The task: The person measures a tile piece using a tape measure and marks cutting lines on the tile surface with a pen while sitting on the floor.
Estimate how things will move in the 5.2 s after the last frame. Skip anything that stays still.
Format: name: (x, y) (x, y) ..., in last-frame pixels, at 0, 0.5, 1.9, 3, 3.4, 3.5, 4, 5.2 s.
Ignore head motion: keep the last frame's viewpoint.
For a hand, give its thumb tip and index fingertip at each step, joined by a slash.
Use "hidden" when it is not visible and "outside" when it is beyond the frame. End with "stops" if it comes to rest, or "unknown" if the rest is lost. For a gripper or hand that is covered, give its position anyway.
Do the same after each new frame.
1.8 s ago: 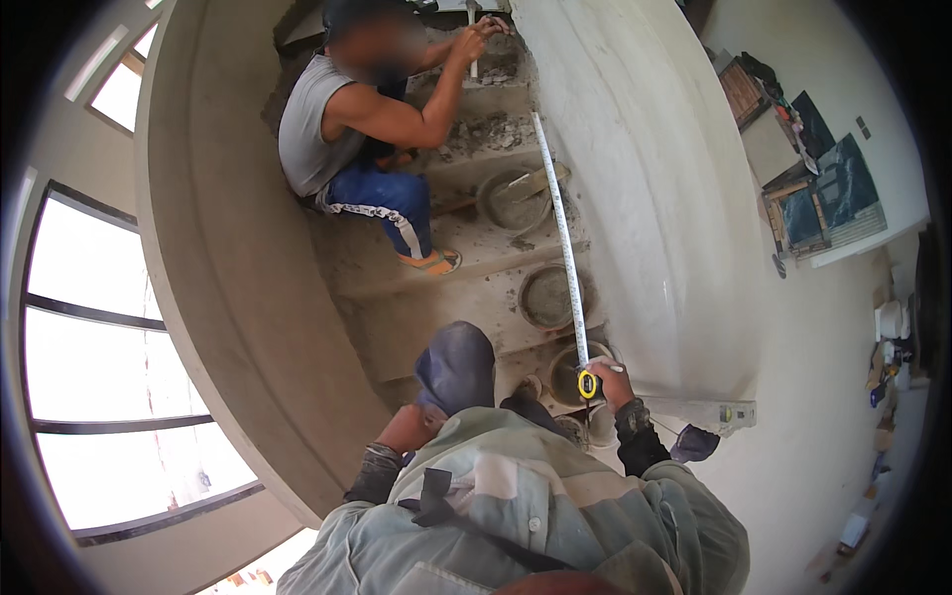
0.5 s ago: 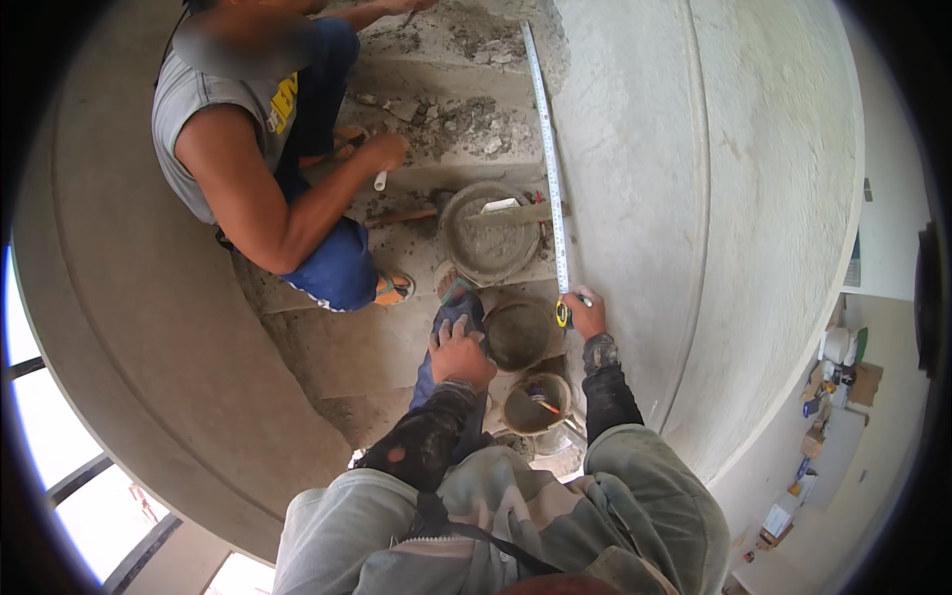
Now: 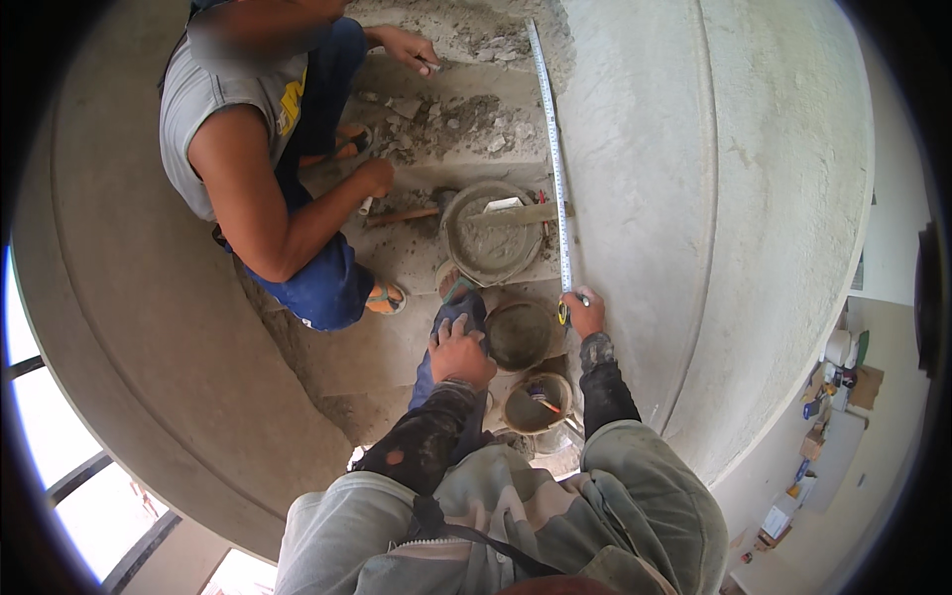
left hand: (487, 358)/(481, 335) (485, 363)/(479, 342) (480, 371)/(477, 348) (478, 372)/(473, 347) (475, 376)/(470, 351) (474, 377)/(469, 351) (475, 374)/(471, 349) (481, 380)/(468, 353)

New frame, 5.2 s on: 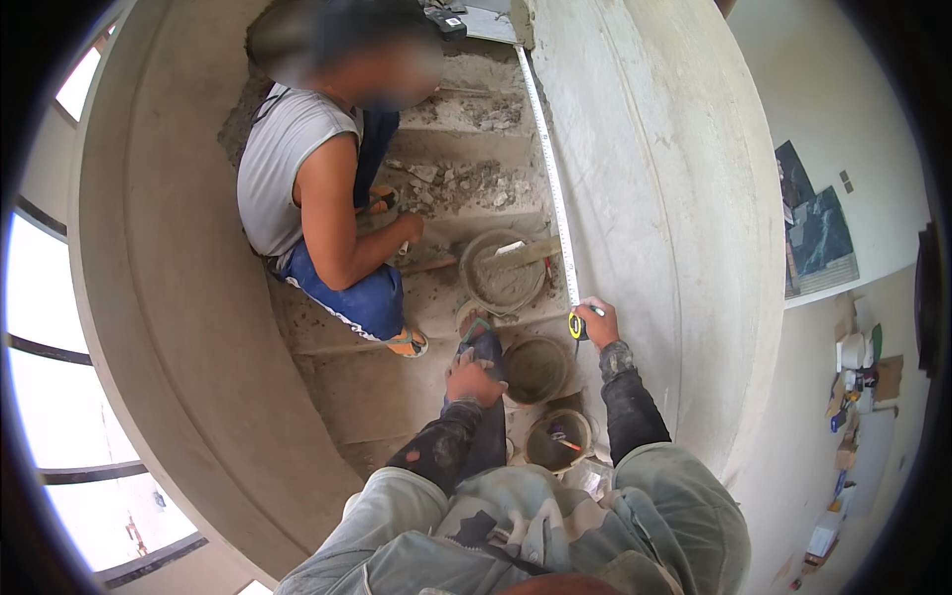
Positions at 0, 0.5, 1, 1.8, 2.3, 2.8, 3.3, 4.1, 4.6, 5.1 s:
yellow and black tape measure: (577, 324) (574, 334) (567, 338) (566, 338) (565, 338) (566, 339) (561, 328) (556, 335) (554, 341) (556, 343)
white marker pen: (595, 309) (592, 318) (583, 322) (583, 324) (582, 324) (584, 325) (580, 317) (575, 322) (573, 328) (574, 330)
right hand: (575, 311)/(576, 310) (573, 317)/(572, 318) (565, 322)/(565, 325) (564, 323)/(565, 326) (564, 323)/(564, 325) (565, 324)/(565, 326) (563, 316)/(562, 315) (555, 321)/(555, 322) stops

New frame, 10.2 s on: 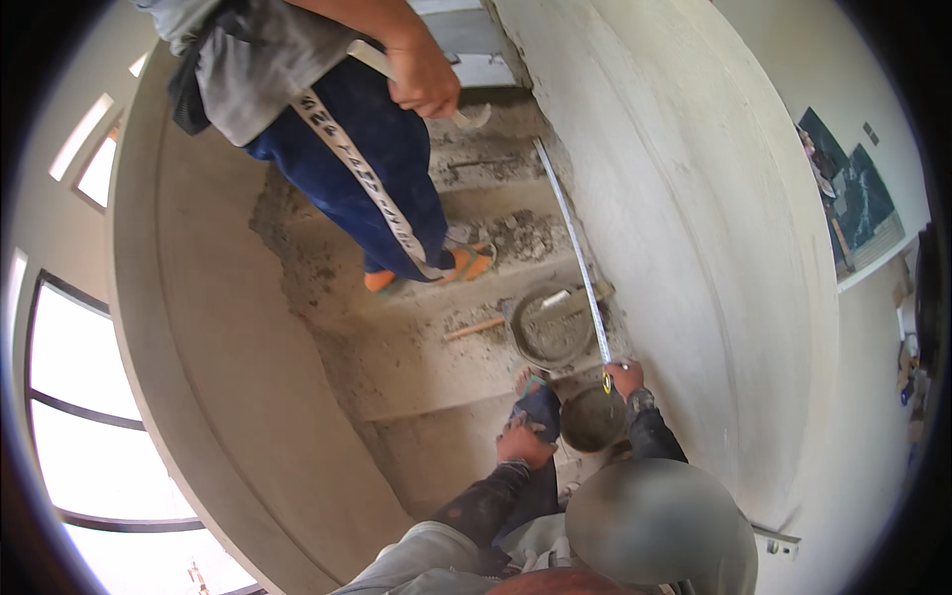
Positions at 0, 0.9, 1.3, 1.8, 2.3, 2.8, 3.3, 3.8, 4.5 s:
yellow and black tape measure: (608, 381) (616, 381) (613, 382) (623, 386) (623, 378) (624, 375) (631, 419) (636, 508) (624, 520)
white marker pen: (623, 366) (632, 367) (628, 365) (641, 371) (640, 363) (643, 359) (651, 400) hidden hidden
right hand: (606, 368)/(608, 368) (614, 367)/(614, 367) (612, 368)/(612, 369) (621, 373)/(620, 373) (622, 364)/(620, 364) (623, 361)/(622, 361) (628, 403)/(626, 403) (631, 504)/(627, 502) (616, 521)/(620, 515)

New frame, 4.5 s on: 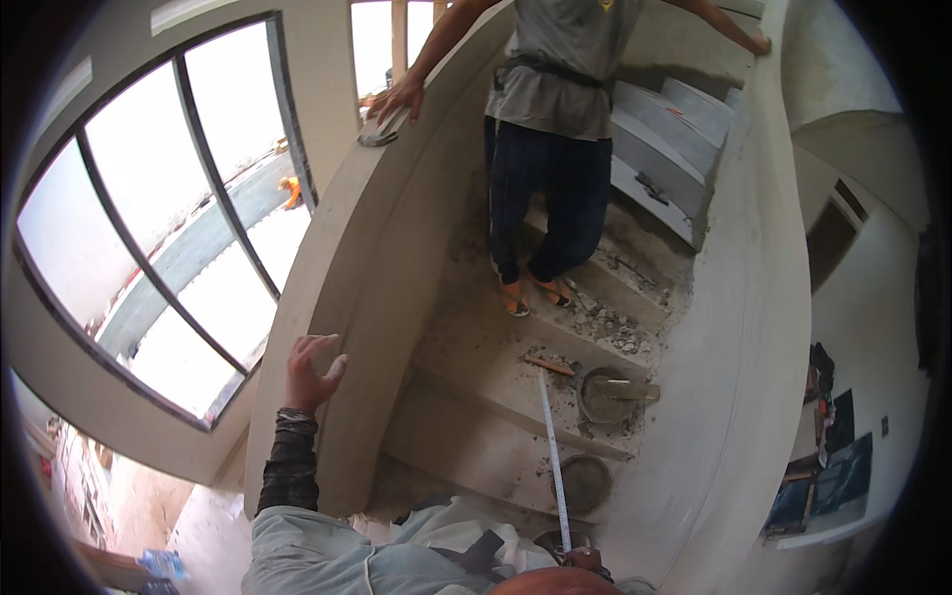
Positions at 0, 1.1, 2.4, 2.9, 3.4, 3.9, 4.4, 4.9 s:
yellow and black tape measure: (570, 559) (491, 584) outside (346, 590) (361, 562) hidden hidden hidden
left hand: (343, 364)/(333, 338) (361, 314)/(369, 285) (489, 488)/(492, 484) (563, 527)/(557, 521) outside outside outside outside
right hand: (565, 556)/(567, 555) (479, 580)/(485, 592) outside outside/(351, 593) (373, 574)/(360, 562) outside outside outside

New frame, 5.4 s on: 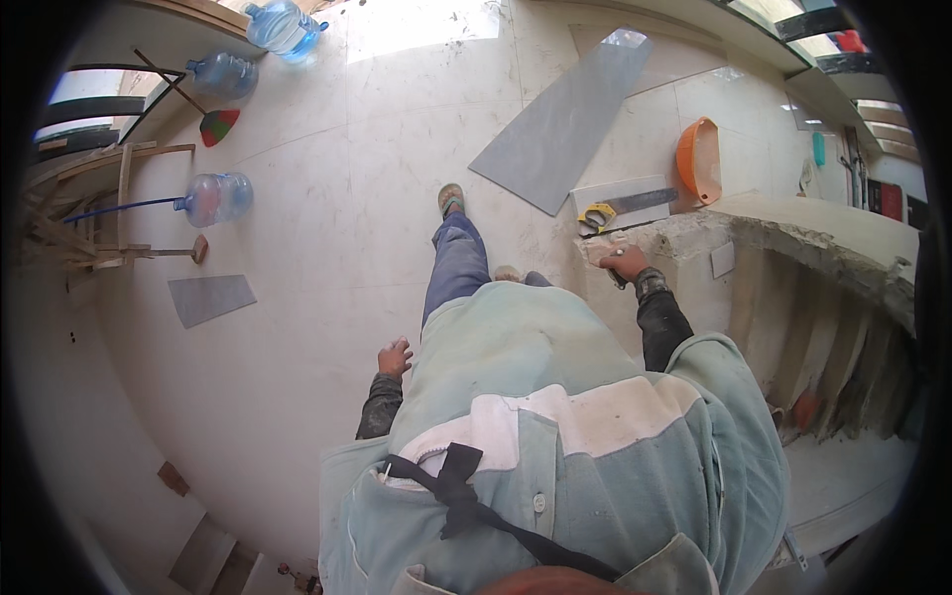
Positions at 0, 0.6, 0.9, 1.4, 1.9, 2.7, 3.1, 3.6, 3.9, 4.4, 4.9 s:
yellow and black tape measure: (616, 274) (612, 317) (697, 257) (792, 175) (814, 136) (834, 92) (815, 85) (805, 67) (797, 51) (759, 22) (682, 30)
white marker pen: (616, 253) (713, 210) (750, 193) (796, 171) (816, 134) (834, 91) (811, 78) (804, 63) (795, 48) (757, 18) (683, 26)
left hand: (404, 337)/(403, 337) (388, 124)/(386, 128) (498, 101)/(490, 101) (718, 62)/(707, 59) (721, 46)/(705, 51) (762, 59)/(752, 60) (790, 75)/(784, 76) (792, 88)/(790, 98) (802, 95)/(799, 103) (790, 98)/(787, 100) (683, 42)/(673, 42)
right hand: (599, 264)/(611, 264) (607, 300)/(609, 304) (629, 274)/(631, 288) (787, 160)/(785, 175) (776, 179)/(773, 196) (831, 86)/(830, 92) (815, 88)/(812, 89) (806, 71)/(800, 63) (799, 56)/(789, 45) (765, 31)/(750, 17) (692, 36)/(668, 26)

